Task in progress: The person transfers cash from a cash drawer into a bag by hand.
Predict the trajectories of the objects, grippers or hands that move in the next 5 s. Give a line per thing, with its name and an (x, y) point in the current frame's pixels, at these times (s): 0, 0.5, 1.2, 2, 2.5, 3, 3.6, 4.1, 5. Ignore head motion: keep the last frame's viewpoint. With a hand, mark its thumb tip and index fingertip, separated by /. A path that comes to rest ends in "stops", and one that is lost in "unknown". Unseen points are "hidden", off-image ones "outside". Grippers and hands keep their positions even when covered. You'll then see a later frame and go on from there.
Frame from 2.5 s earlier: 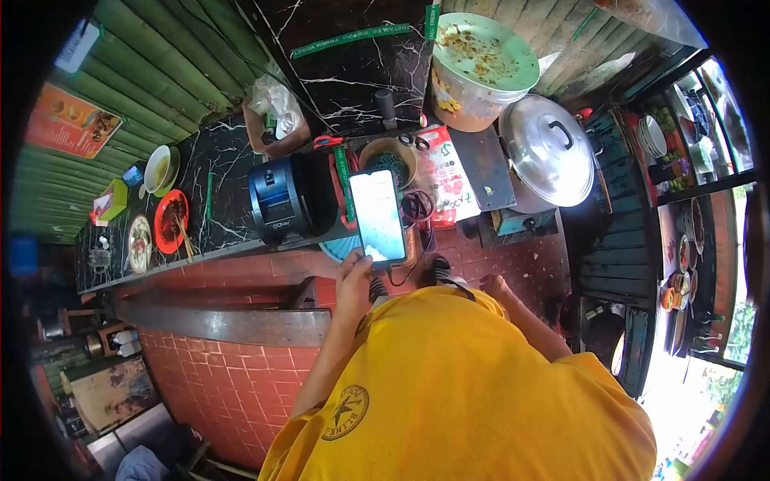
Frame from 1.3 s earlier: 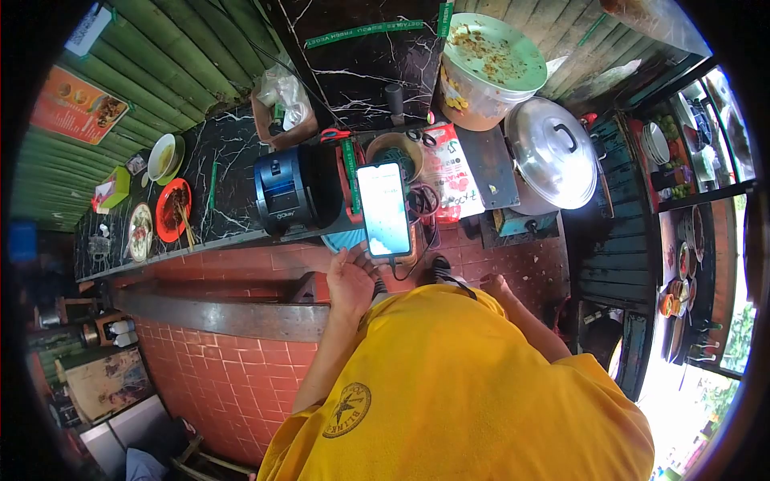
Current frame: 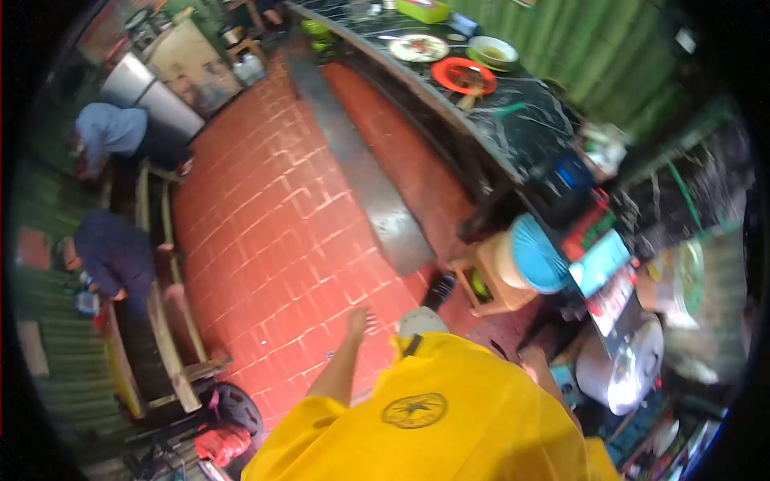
left hand: (364, 307)/(370, 307) (361, 384)/(363, 386) (555, 271)/(555, 258) (591, 267)/(592, 253) (507, 293)/(509, 287) (484, 365)/(484, 363) outside outside outside
right hand: (516, 354)/(517, 353) (482, 401)/(483, 398) (479, 412)/(478, 410) (469, 424)/(468, 424) (463, 431)/(461, 431) (476, 431)/(482, 429) outside outside outside

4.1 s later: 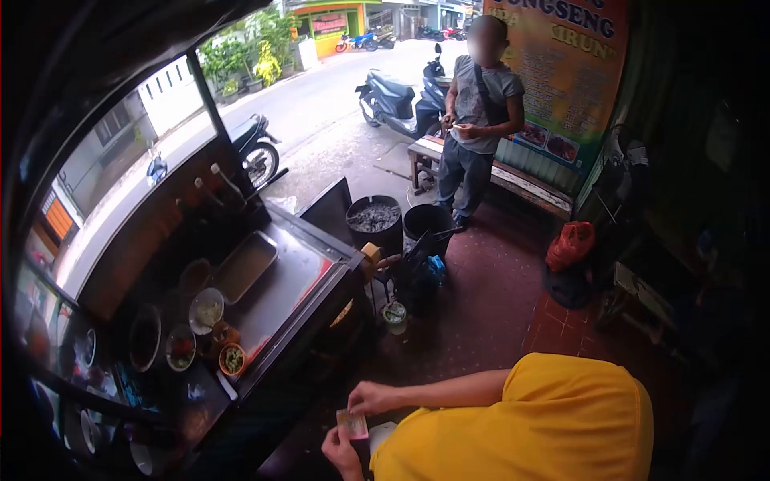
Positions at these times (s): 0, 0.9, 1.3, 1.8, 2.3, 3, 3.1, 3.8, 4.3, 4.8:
folded pink banknote: (353, 424) (252, 324) stops
wooden cash drawer: hidden (294, 334) (322, 347) (324, 347) (348, 346) stops
left hand: (341, 426)/(344, 426) (320, 440)/(324, 439) (336, 423)/(339, 423) (325, 404)/(326, 403) (334, 389)/(349, 389) (346, 397)/(357, 395) (348, 397)/(358, 395) (344, 395)/(357, 394) (350, 400)/(356, 396) (352, 400)/(359, 396)
right hand: (351, 412)/(351, 411) (303, 346)/(297, 341) (340, 339)/(327, 327) (349, 357)/(341, 346) (393, 376)/(392, 369) (353, 331)/(345, 324) (352, 330)/(343, 324) (371, 343)/(365, 340) (360, 352)/(348, 352) (326, 342)/(321, 336)

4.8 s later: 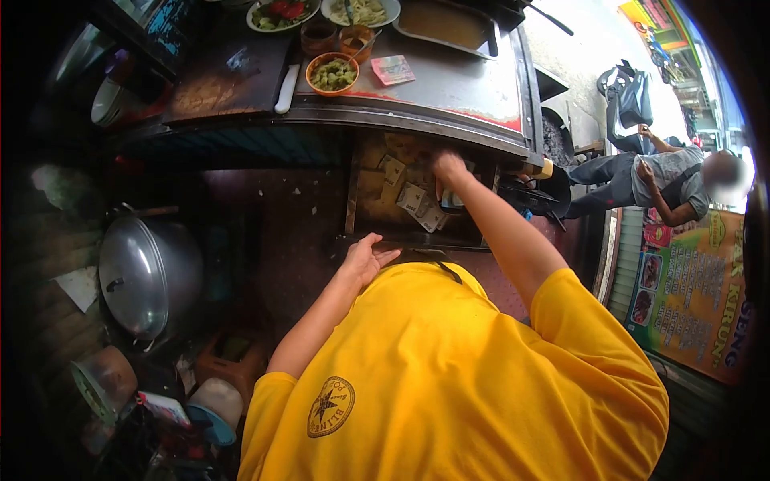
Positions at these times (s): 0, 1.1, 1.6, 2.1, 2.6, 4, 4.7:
bunch of orange-brown banknotes: hidden (405, 194) (415, 193) (403, 194) (390, 200) (385, 195) (385, 195)
left hand: (377, 235)/(386, 238) (376, 230)/(383, 231) (370, 233)/(379, 242) (382, 207)/(385, 204) (384, 203)/(384, 202) (393, 250)/(386, 247) (395, 238)/(390, 242)
right hand: (421, 162)/(422, 152) (408, 189)/(409, 184) (421, 195)/(419, 191) (410, 194)/(406, 187) (460, 179)/(460, 162) (446, 162)/(442, 145) (462, 164)/(461, 150)

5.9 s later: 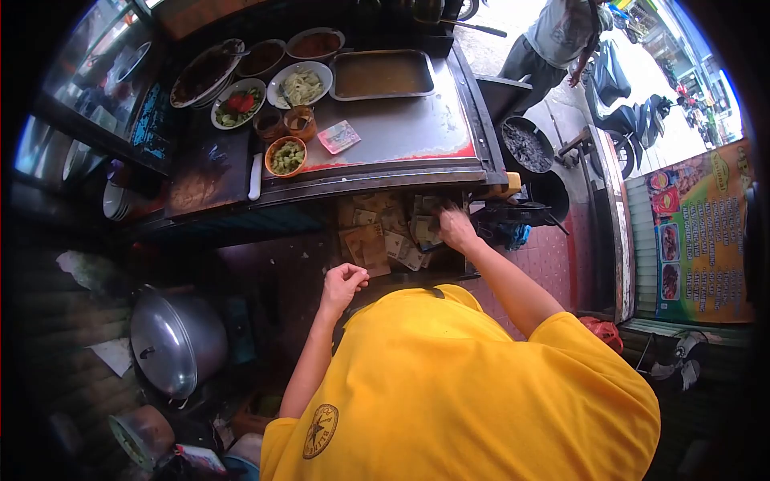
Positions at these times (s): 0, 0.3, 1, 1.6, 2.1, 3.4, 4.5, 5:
bunch of orange-brown banknotes: (366, 249) (366, 249) (366, 249) (369, 256) (383, 235) (334, 281) (332, 299) (335, 296)
left hand: (364, 271)/(365, 273) (359, 271)/(361, 273) (336, 292)/(338, 290) (337, 292)/(338, 291) (365, 270)/(369, 268) (329, 273)/(337, 261) (328, 291)/(332, 278) (327, 288)/(329, 276)
right hand: (436, 227)/(433, 213) (431, 220)/(428, 204) (368, 241)/(361, 229) (360, 247)/(351, 242) (391, 230)/(390, 228) (412, 291)/(406, 269) (391, 230)/(378, 215) (414, 251)/(402, 249)

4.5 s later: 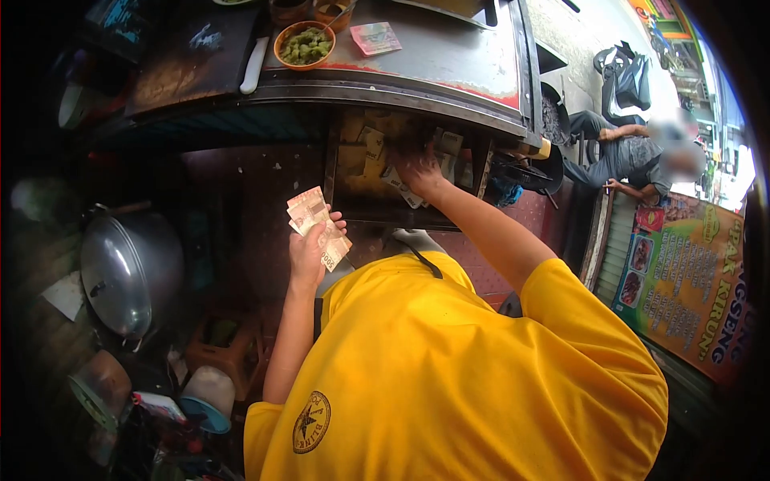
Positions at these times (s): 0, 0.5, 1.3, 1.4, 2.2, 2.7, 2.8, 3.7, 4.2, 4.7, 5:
folded pink banknote: (375, 38) (375, 38) (375, 38) (375, 38) (415, 131) (465, 157) (465, 157) (465, 157) (465, 157) (465, 157) hidden
wooden cash drawer: (407, 168) (407, 168) (407, 168) (407, 168) (407, 168) (407, 168) (407, 168) (407, 168) (407, 168) (410, 165) (420, 141)
bunch of orange-brown banknotes: (318, 226) (318, 223) (376, 153) (376, 153) (376, 153) (376, 153) (376, 153) (376, 153) (376, 153) (376, 153) hidden
blue and green banknotes: hidden hidden hidden hidden hidden hidden hidden (469, 165) (475, 158) (510, 198) (456, 221)
left hand: (324, 222)/(329, 205) (322, 217)/(326, 202) (350, 200)/(350, 193) (354, 228)/(359, 227) (379, 220)/(387, 228) (382, 217)/(390, 227) (382, 218)/(390, 228) (383, 218)/(390, 227) (384, 219)/(392, 226) (395, 206)/(402, 211) (397, 145)/(406, 143)
right hand: (403, 159)/(391, 138) (425, 189)/(411, 183) (402, 167)/(404, 159) (407, 145)/(409, 136) (426, 136)/(421, 100) (461, 156)/(465, 146) (457, 154)/(461, 147) (474, 158)/(474, 153) (487, 163)/(493, 162) (512, 180)/(514, 170) (452, 187)/(436, 184)

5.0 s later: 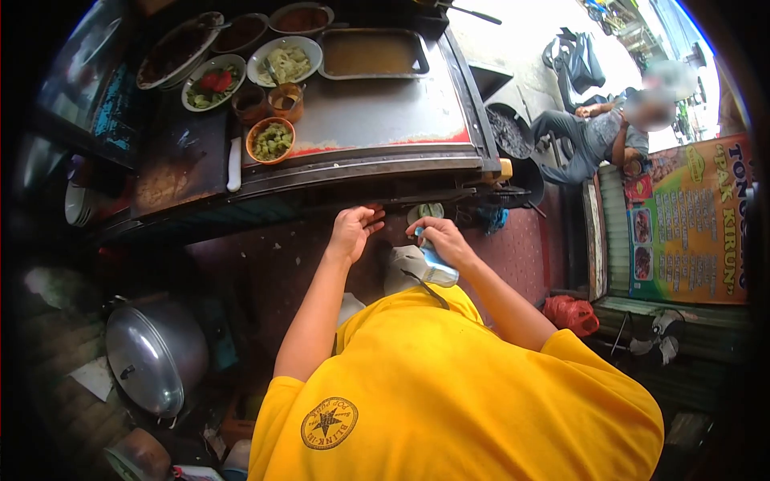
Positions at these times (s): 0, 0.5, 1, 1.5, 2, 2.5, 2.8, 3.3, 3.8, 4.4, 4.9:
blue and green banknotes: (436, 261) (378, 263) (439, 430) outside outside outside outside outside outside outside outside
left hand: (369, 209)/(376, 205) (380, 264)/(383, 262) (435, 443)/(440, 430) outside outside outside outside outside outside outside outside
right hand: (424, 232)/(410, 234) (374, 236)/(368, 229) (433, 430)/(422, 434) outside outside outside outside outside outside outside outside

